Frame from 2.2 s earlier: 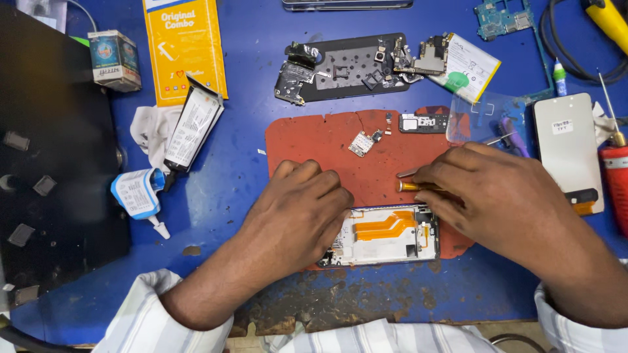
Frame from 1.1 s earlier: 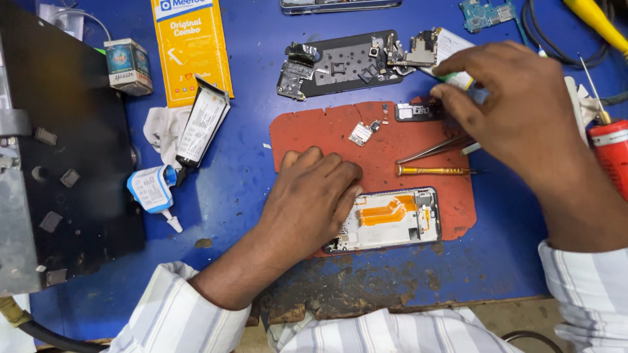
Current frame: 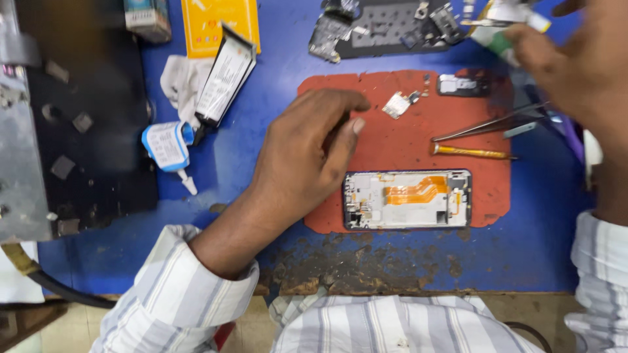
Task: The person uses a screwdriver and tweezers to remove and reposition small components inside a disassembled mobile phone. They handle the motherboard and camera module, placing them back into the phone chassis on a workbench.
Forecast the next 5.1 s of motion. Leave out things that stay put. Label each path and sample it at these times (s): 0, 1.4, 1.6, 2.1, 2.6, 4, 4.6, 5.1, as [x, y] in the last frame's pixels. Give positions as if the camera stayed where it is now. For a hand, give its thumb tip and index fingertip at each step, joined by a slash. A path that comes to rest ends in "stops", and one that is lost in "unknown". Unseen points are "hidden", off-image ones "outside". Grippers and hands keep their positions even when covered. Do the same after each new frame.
phone motherboard: [498, 14] [385, 139] [387, 139] [396, 150] [411, 146] [400, 208] [401, 189] [407, 165]
left hand: [359, 123]/[361, 104] [378, 154]/[385, 111] [376, 151]/[386, 110] [372, 146]/[381, 119] [379, 143]/[383, 127] [330, 93]/[337, 88] [329, 93]/[336, 94] [273, 202]/[272, 198]
right hand: [487, 57]/[512, 11] [396, 188]/[420, 127] [396, 187]/[421, 127] [435, 180]/[421, 137] [477, 129]/[425, 136] [424, 254]/[408, 195] [431, 231]/[422, 163] [424, 204]/[412, 152]

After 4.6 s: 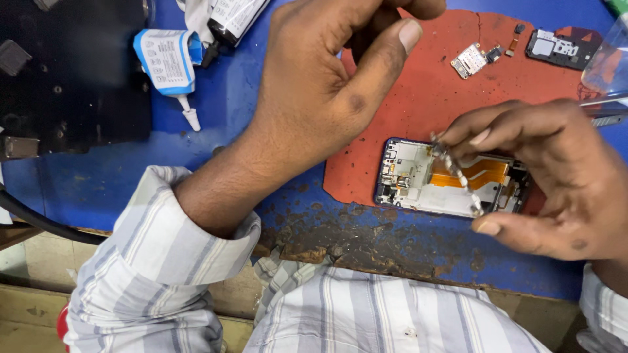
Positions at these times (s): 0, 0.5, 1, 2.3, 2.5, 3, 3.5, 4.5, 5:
metal tweezers: [597, 107] [597, 107] [597, 107] [597, 107] [597, 107] [597, 107] [597, 107] [597, 107] [554, 107]
phone motherboard: [453, 169] [459, 140] [433, 166] [409, 167] stops
left hand: [402, 23]/[412, 25] [310, 159]/[315, 155] [393, 246]/[418, 211] [392, 245]/[411, 213] [393, 245]/[409, 213] [393, 244]/[406, 214] [392, 244]/[406, 213] [421, 205]/[400, 175] [418, 207]/[403, 181]
right hand: [475, 223]/[491, 141] [465, 189]/[473, 125] [448, 211]/[443, 152] [429, 212]/[419, 159] [427, 214]/[418, 159] [424, 219]/[416, 163] [420, 218]/[410, 165] [489, 144]/[468, 118] [576, 110]/[582, 90]

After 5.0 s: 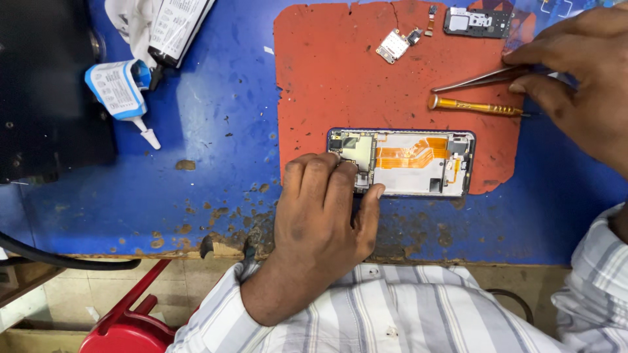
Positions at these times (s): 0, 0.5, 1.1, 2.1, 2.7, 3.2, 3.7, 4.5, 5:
metal tweezers: [496, 76] [552, 45] [453, 171] [495, 135] [448, 101] [438, 76] [418, 76] [462, 71] [483, 144]
left hand: [375, 188]/[354, 165] [372, 189]/[350, 167] [369, 189]/[348, 168] [372, 189]/[355, 152] stops
right hand: [518, 75]/[518, 55] [501, 80]/[509, 62] [396, 163]/[398, 148] [427, 145]/[437, 125] [419, 138]/[438, 89] [409, 102]/[432, 50] [395, 115]/[405, 59] [433, 97]/[451, 60] [432, 151]/[435, 128]

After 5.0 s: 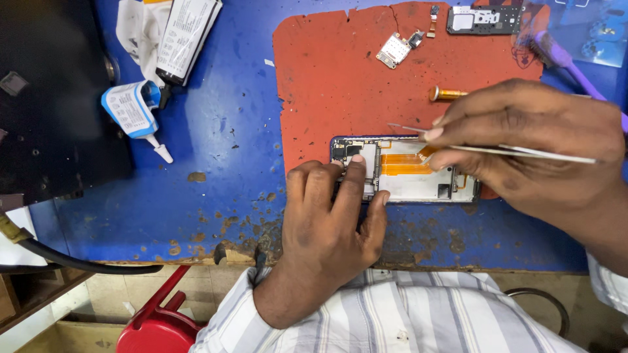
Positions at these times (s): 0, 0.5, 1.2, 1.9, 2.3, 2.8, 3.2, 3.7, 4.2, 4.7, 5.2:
metal tweezers: [491, 148] [477, 175] [482, 167] [478, 117] [447, 82] [413, 88] stops
snap-off cutter blade: [557, 80] [557, 80] [557, 80] hidden hidden [571, 57] [569, 60] [568, 65] [567, 65] [565, 83] [565, 83]
left hand: [380, 195]/[358, 159] [381, 195]/[359, 160] [380, 195]/[358, 159] [378, 195]/[357, 159] [379, 195]/[357, 159] [379, 195]/[357, 159] [379, 196]/[357, 160] [383, 198]/[357, 161] [346, 197]/[358, 160] [357, 215]/[369, 194] [365, 215]/[368, 193]
right hand: [438, 156]/[439, 133] [427, 173]/[424, 162] [430, 160]/[429, 148] [450, 148]/[467, 109] [441, 114]/[448, 67] [411, 103]/[404, 59] [410, 106]/[398, 62] [409, 109]/[395, 65] [413, 110]/[398, 63] [414, 108]/[400, 59] [412, 109]/[397, 54]

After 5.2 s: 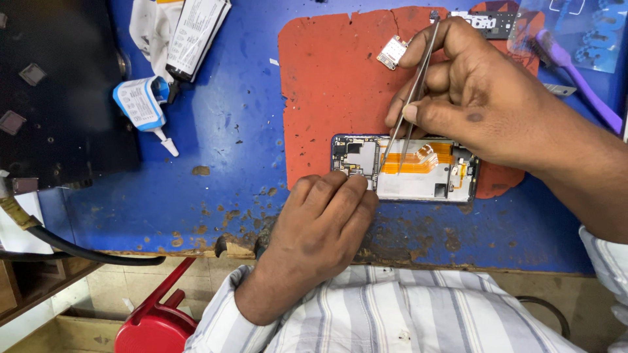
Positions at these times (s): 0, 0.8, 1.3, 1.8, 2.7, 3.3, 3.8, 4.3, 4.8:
metal tweezers: [413, 93] [418, 91] [477, 65] [501, 197] [466, 232] [514, 243] [401, 248] [401, 250] [406, 244]
left hand: [363, 212]/[367, 191] [328, 191]/[321, 187] [290, 172]/[292, 166] [327, 199]/[327, 174] [353, 202]/[361, 154] [357, 196]/[361, 143] [329, 197]/[335, 152] [329, 203]/[343, 152] [331, 205]/[348, 153]
right hand: [411, 110]/[398, 57] [420, 104]/[411, 59] [483, 73]/[486, 36] [487, 206]/[512, 180] [446, 235]/[466, 224] [496, 220]/[492, 208] [400, 233]/[372, 197] [402, 231]/[377, 196] [414, 228]/[384, 201]

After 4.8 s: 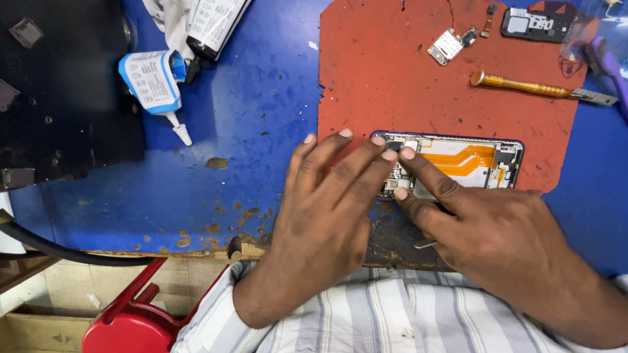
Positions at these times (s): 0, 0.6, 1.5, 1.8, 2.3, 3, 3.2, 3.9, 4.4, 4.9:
metal tweezers: [429, 245] [501, 213] [482, 254] [450, 257] [563, 212] [495, 155] [443, 185] [426, 185] [432, 134] [428, 133]
left hand: [360, 204]/[389, 151] [380, 211]/[407, 167] [379, 207]/[402, 165] [380, 206]/[403, 164] [384, 202]/[402, 163] [381, 213]/[403, 169] [385, 216]/[394, 188] [386, 225]/[394, 194] [332, 210]/[332, 170] [333, 210]/[332, 170]
right hand: [436, 229]/[408, 201] [485, 173]/[477, 162] [450, 216]/[439, 193] [438, 242]/[419, 205] [600, 236]/[574, 212] [475, 172]/[486, 155] [405, 187]/[412, 167] [392, 187]/[402, 170] [399, 149]/[418, 132] [398, 148]/[416, 131]

